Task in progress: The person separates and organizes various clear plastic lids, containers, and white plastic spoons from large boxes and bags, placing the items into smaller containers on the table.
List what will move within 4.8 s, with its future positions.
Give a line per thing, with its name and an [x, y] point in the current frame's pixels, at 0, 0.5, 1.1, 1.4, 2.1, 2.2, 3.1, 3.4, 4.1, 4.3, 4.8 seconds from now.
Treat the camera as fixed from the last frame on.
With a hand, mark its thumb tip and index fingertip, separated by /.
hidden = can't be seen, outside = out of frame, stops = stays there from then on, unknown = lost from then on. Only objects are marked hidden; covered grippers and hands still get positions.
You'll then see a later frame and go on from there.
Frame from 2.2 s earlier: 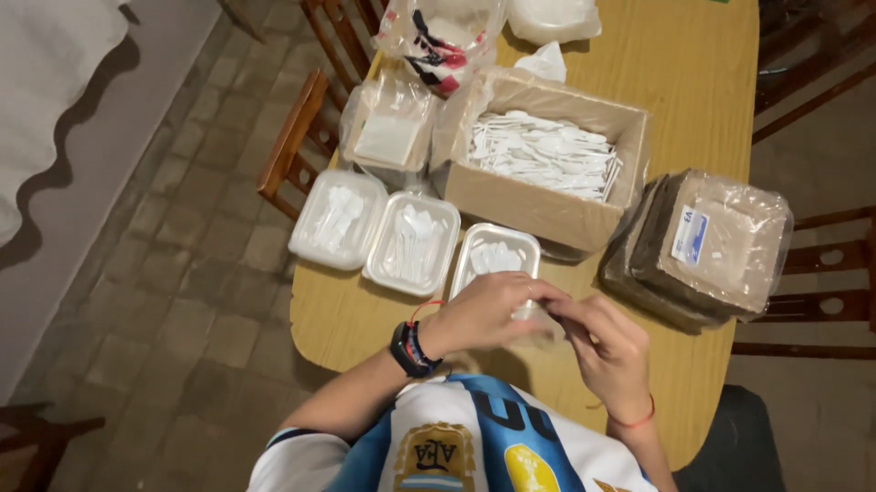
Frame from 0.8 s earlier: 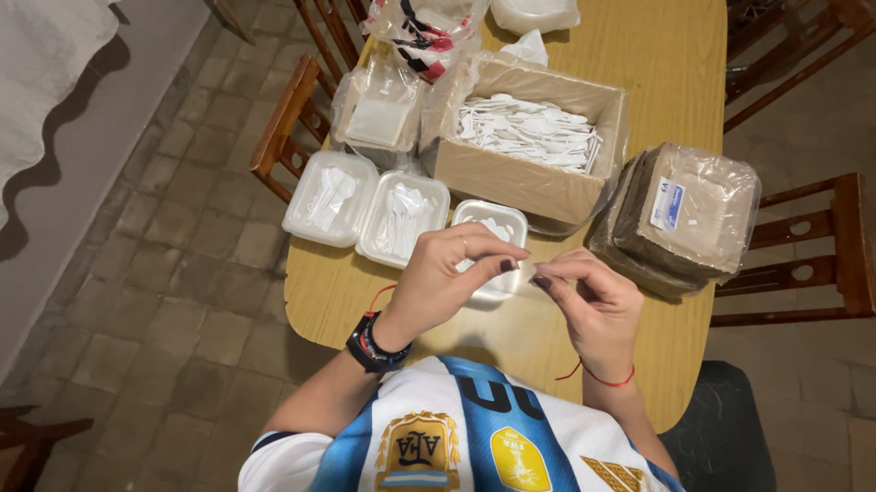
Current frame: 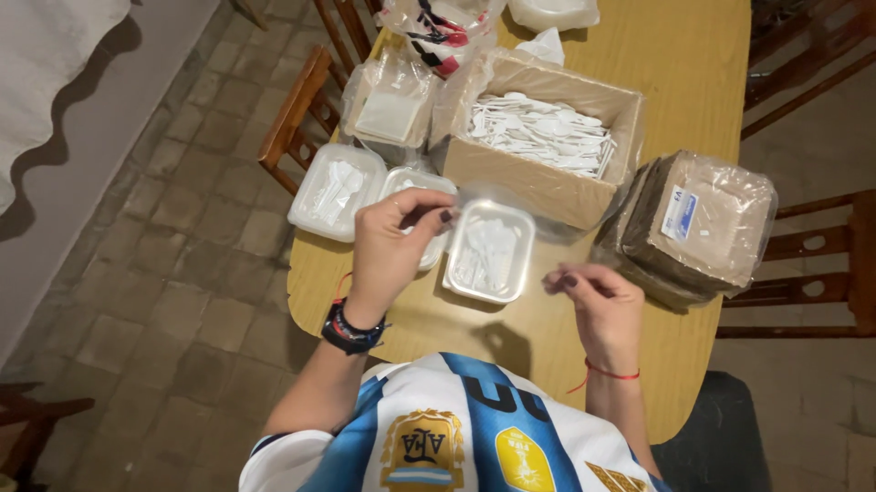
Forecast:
small clear plastic bag: [504, 246] [510, 244] [510, 238] [494, 251] [496, 296] [497, 296] [487, 299] [490, 300] [495, 273] [498, 258] [495, 215]
left hand: [444, 212]/[452, 199] [428, 200]/[433, 201] [430, 195]/[425, 217] [456, 212]/[434, 230] [512, 324]/[465, 274] [511, 325]/[466, 271] [500, 280]/[499, 256] [483, 271]/[491, 263] [496, 230]/[492, 225] [492, 233]/[511, 206] [494, 263]/[525, 227]
right hand: [567, 281]/[561, 273] [600, 251]/[592, 246] [602, 247]/[594, 255] [589, 257]/[592, 255] [542, 289]/[512, 285] [533, 290]/[510, 278] [530, 271]/[524, 264] [523, 274]/[531, 267] [518, 278]/[501, 263] [520, 260]/[501, 235] [489, 256]/[481, 204]

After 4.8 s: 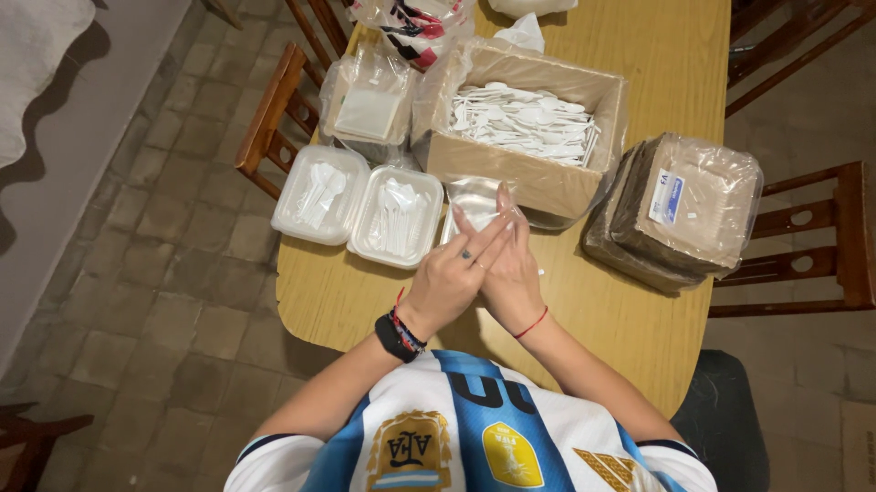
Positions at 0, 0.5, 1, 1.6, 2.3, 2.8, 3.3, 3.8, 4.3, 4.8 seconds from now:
small clear plastic bag: [476, 212] [424, 192] [349, 194] [350, 196] [358, 196] [355, 191] [365, 135] [471, 164] [475, 176] [480, 211]
bunch of white plastic spoons: [472, 221] [472, 221] [476, 224] [470, 230] [472, 237] [474, 239] [475, 216] [491, 232] stops
left hand: [478, 260]/[506, 222] [411, 234]/[434, 194] [329, 229]/[336, 177] [330, 233]/[336, 183] [333, 237]/[338, 185] [338, 231]/[340, 180] [350, 189]/[356, 139] [453, 211]/[477, 181] [471, 231]/[497, 194] [471, 240]/[501, 203]
right hand: [473, 253]/[461, 201] [505, 285]/[484, 266] [484, 255]/[458, 244] [475, 246]/[462, 232] [479, 245]/[481, 237] [486, 242]/[485, 236] [490, 226]/[489, 219] [490, 265]/[477, 256] [484, 254]/[491, 246] [490, 256]/[501, 240]

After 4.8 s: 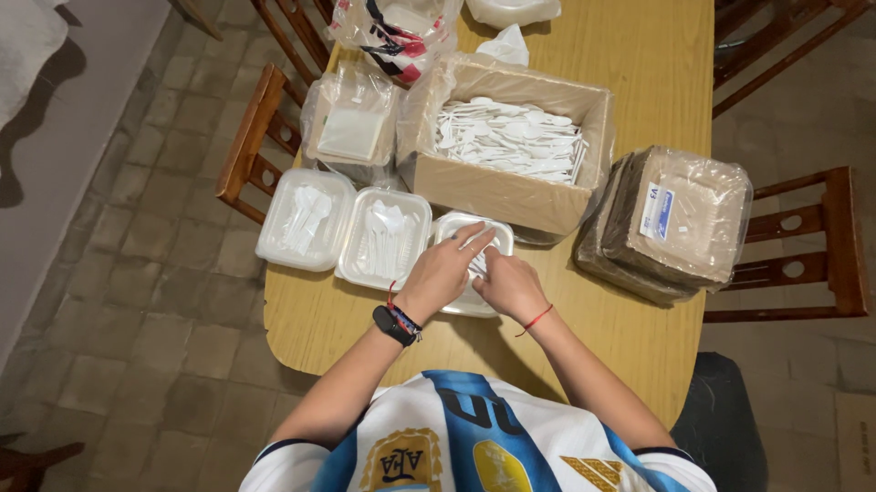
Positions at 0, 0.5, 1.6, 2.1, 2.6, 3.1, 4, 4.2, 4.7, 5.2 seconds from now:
small clear plastic bag: [468, 239] [463, 236] [446, 228] [464, 233] [475, 243] [488, 245] [483, 229] [485, 226] [483, 228] [480, 234]
bunch of white plastic spoons: [480, 262] hidden [486, 249] [493, 259] [508, 279] [502, 246] [486, 229] [487, 227] [484, 233] [478, 241]
left hand: [460, 268]/[489, 231] [475, 274]/[487, 235] [461, 252]/[481, 231] [473, 268]/[495, 237] [480, 271]/[499, 240] [475, 255]/[481, 223] [478, 235]/[480, 199] [479, 231]/[481, 195] [480, 224]/[485, 194] [473, 225]/[491, 195]
right hand: [480, 282]/[491, 264] [481, 274]/[497, 269] [506, 252]/[507, 249] [489, 262]/[504, 247] [491, 279]/[478, 263] [495, 210]/[485, 225] [477, 208]/[491, 217] [482, 203]/[506, 201] [492, 224]/[488, 203] [492, 232]/[484, 214]

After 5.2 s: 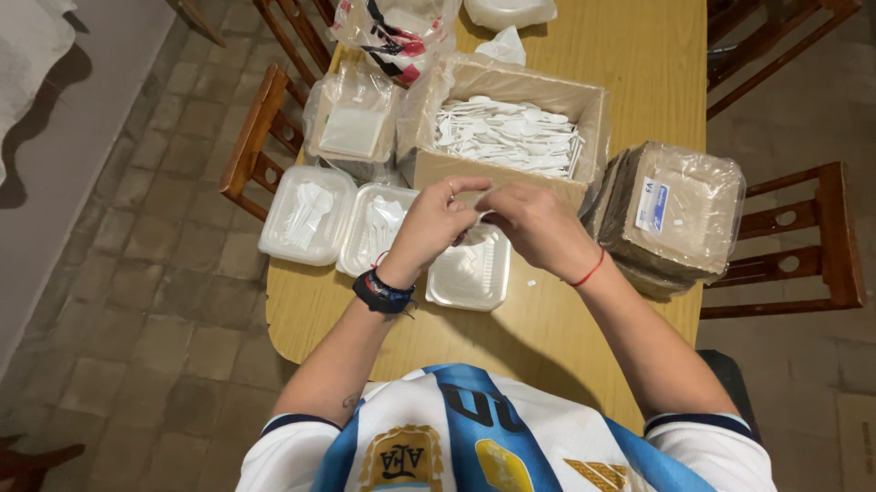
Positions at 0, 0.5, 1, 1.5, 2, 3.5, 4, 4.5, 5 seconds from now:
small clear plastic bag: [479, 225] [490, 232] [478, 243] [481, 253] [472, 253] [330, 297] [331, 290] [333, 291] [325, 293]
bunch of white plastic spoons: [478, 232] [488, 240] [476, 252] [483, 258] [473, 257] [336, 295] [334, 290] [336, 290] [328, 293]
white plastic tray: [469, 262] [469, 262] [469, 262] [469, 262] [467, 255] [332, 299] [330, 295] [332, 296] [323, 301]
cardboard box of spoons: [506, 141] [506, 141] [506, 141] [506, 141] [506, 141] [506, 141] [505, 132] [509, 123] [510, 117]
left hand: [472, 217]/[490, 188] [478, 220]/[506, 197] [395, 233]/[406, 197] [290, 286]/[290, 266] [411, 301]/[412, 284] [305, 317]/[300, 304] [300, 320]/[290, 312] [302, 323]/[288, 316] [315, 160]/[307, 128]
right hand: [491, 223]/[483, 206] [486, 268]/[487, 207] [474, 235]/[477, 222] [513, 252]/[538, 228] [492, 286]/[488, 282] [421, 233]/[424, 228] [512, 173]/[513, 153] [517, 162]/[516, 148] [467, 268]/[468, 254]

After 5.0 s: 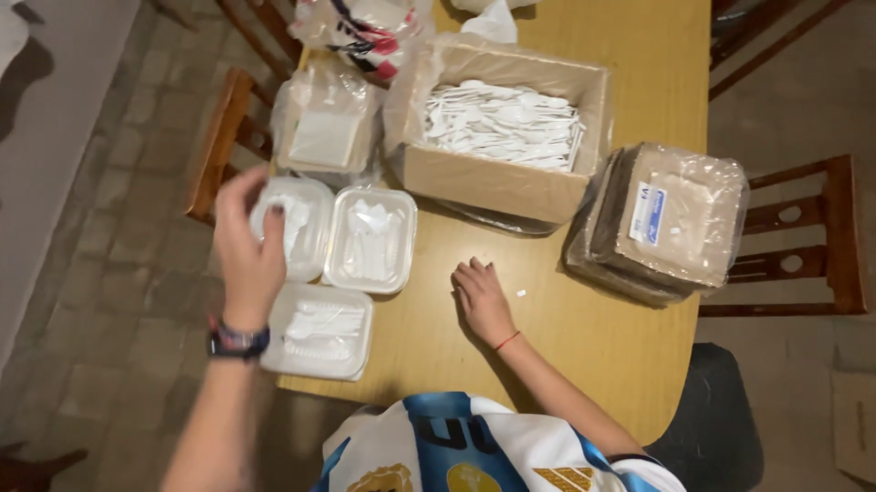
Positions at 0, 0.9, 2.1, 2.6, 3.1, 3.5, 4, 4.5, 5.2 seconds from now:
plastic bag with red and black print: [364, 33] [384, 56] [386, 8] [422, 258] [457, 280] [459, 321] [460, 310] [498, 271] outside
stack of translucent plastic containers: hidden [398, 50] outside [473, 233] [490, 246] [480, 275] [466, 264] [428, 252] [224, 5]
left hand: [271, 207]/[258, 173] [396, 72]/[401, 72] [421, 50]/[408, 66] [425, 244]/[451, 228] [425, 260]/[440, 237] [388, 264]/[431, 228] [400, 246]/[457, 252] [380, 279]/[399, 234] [248, 67]/[218, 10]
right hand: [456, 290]/[457, 274] [469, 295]/[460, 279] [466, 285]/[465, 270] [524, 193]/[529, 188] [588, 220]/[588, 231] [575, 252]/[580, 264] [563, 262]/[572, 274] [691, 258]/[688, 268] outside

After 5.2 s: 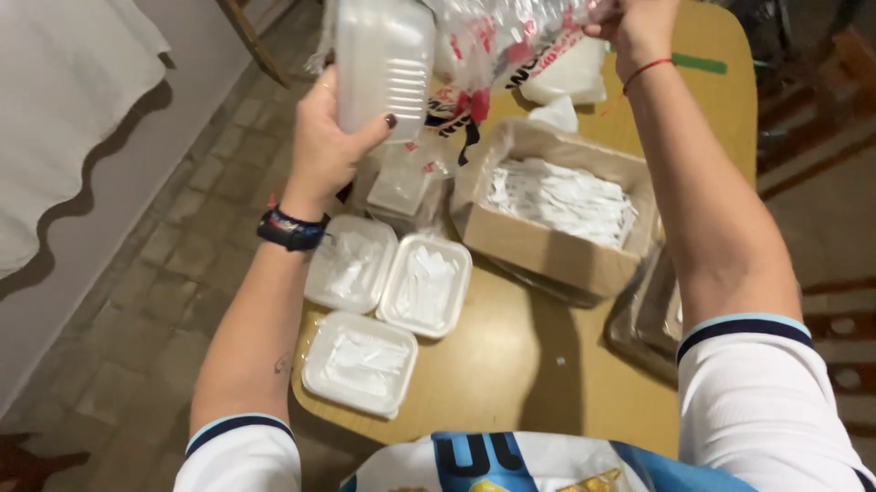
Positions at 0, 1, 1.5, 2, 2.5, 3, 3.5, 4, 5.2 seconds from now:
plastic bag with red and black print: [500, 55] [462, 93] stops
stack of translucent plastic containers: [383, 68] [431, 198] [518, 305] [525, 376] [517, 383] [518, 396] [445, 376] [445, 367] [418, 383]
clear plastic lid: [724, 295] [724, 295] [724, 295] [724, 295] [724, 295] [724, 295] [724, 295] [732, 289] [511, 327]
left hand: [388, 117]/[375, 71] [431, 280]/[440, 249] [480, 373]/[508, 356] [518, 421]/[531, 390] [526, 393]/[518, 369] [526, 402]/[519, 368] [435, 376]/[429, 345] [430, 373]/[421, 337] [403, 391]/[390, 353]
right hand: outside [553, 175]/[550, 164] [550, 324]/[547, 293] [554, 392]/[582, 344] [536, 422]/[547, 385] [540, 422]/[547, 396] [756, 311]/[810, 314] [762, 324]/[762, 325] [540, 339]/[567, 327]

